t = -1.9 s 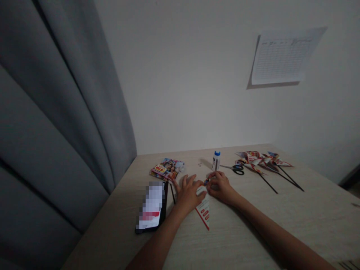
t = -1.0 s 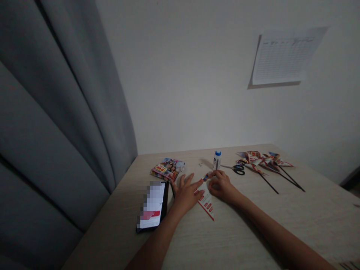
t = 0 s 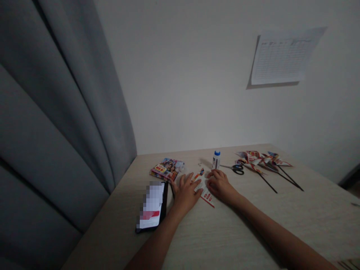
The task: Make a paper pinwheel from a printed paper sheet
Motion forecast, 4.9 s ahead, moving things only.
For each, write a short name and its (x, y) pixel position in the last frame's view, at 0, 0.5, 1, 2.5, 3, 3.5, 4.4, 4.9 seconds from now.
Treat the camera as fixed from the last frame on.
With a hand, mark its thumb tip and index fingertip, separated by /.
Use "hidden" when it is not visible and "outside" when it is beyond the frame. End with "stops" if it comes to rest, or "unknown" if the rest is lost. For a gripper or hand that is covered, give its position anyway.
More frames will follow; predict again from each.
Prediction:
printed square paper sheet: (202, 188) (202, 188) (202, 185) (202, 187) (202, 188) (202, 188) (202, 195) (202, 199)
right hand: (209, 186)/(208, 187) (211, 194)/(211, 196) (209, 192)/(208, 193) (211, 195)/(210, 195) (209, 194)/(208, 194) (209, 186)/(206, 184) (211, 181)/(210, 180) (211, 183)/(209, 182)

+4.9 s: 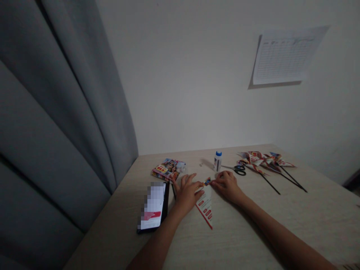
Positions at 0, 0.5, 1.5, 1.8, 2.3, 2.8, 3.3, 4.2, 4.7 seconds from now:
printed square paper sheet: (204, 200) (204, 199) (201, 191) (200, 190) (201, 189) (201, 188) (202, 189) (205, 188) (205, 190)
left hand: (203, 192)/(204, 186) (203, 193)/(204, 184) (199, 187)/(197, 179) (199, 189)/(195, 181) (200, 205)/(199, 187) (199, 200)/(199, 189) (199, 192)/(197, 180) (199, 200)/(200, 185) (200, 198)/(200, 185)
right hand: (212, 183)/(211, 182) (212, 181)/(211, 179) (210, 192)/(206, 185) (210, 200)/(204, 192) (216, 191)/(209, 190) (211, 199)/(208, 192) (213, 185)/(211, 185) (217, 184)/(214, 182) (218, 194)/(207, 187)

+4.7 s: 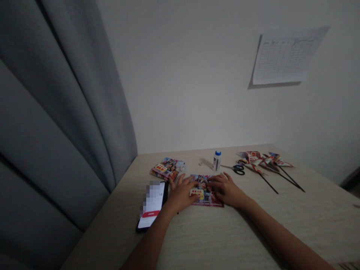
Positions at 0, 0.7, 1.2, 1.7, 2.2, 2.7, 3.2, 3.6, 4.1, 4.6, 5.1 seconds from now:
printed square paper sheet: (204, 190) (204, 191) (204, 191) (203, 187) (203, 183) (203, 182) stops
left hand: (199, 197)/(199, 185) (199, 206)/(199, 187) (198, 207)/(200, 189) (198, 194)/(199, 190) (195, 186)/(198, 175) (196, 185)/(199, 183) stops
right hand: (217, 193)/(206, 187) (216, 199)/(208, 188) (217, 204)/(208, 188) (216, 202)/(210, 191) (213, 184)/(213, 186) (211, 188)/(211, 183) (213, 186)/(208, 180) stops

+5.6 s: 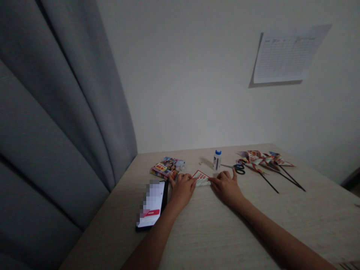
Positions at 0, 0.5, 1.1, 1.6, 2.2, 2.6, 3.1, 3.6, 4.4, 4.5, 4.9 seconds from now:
right hand: (212, 183)/(209, 179) (212, 183)/(209, 179) (212, 183)/(209, 179) (212, 183)/(209, 180) (207, 182)/(210, 181) (203, 184)/(210, 179) (207, 184)/(212, 174) (216, 183)/(220, 174) (223, 183)/(223, 172) (223, 183)/(222, 173) (220, 181)/(215, 182)

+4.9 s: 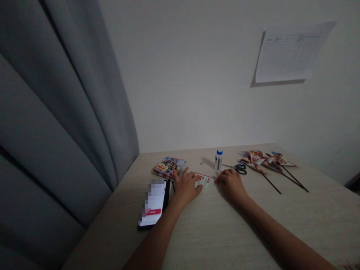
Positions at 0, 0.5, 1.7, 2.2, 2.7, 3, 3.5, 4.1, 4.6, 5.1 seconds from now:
printed square paper sheet: (204, 181) (201, 190) (204, 190) (204, 190) (204, 190) (204, 190) (204, 189) (203, 185) stops
left hand: (202, 186)/(201, 179) (199, 187)/(198, 186) (200, 191)/(202, 181) (200, 191)/(202, 181) (200, 191)/(202, 181) (200, 191)/(201, 180) (200, 191)/(201, 180) (199, 187)/(200, 177) stops
right hand: (221, 181)/(217, 182) (212, 182)/(210, 178) (210, 178)/(207, 175) (209, 176)/(207, 170) (208, 176)/(207, 173) (207, 178)/(207, 179) (210, 186)/(209, 186) (209, 183)/(208, 184) (210, 189)/(209, 187) (213, 197)/(210, 198)

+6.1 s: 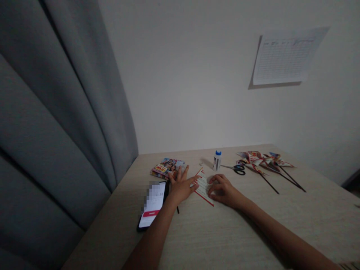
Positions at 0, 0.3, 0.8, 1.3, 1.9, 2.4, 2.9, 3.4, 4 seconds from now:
printed square paper sheet: (202, 187) (202, 187) (202, 186) (202, 185) (202, 187) (203, 191) (203, 192) (201, 200) (201, 200)
right hand: (211, 198)/(208, 196) (214, 207)/(209, 195) (214, 200)/(212, 200) (211, 193)/(209, 193) (210, 187)/(207, 186) (211, 188)/(210, 189) (212, 183)/(208, 181) (212, 187)/(210, 188) (213, 181)/(209, 179)

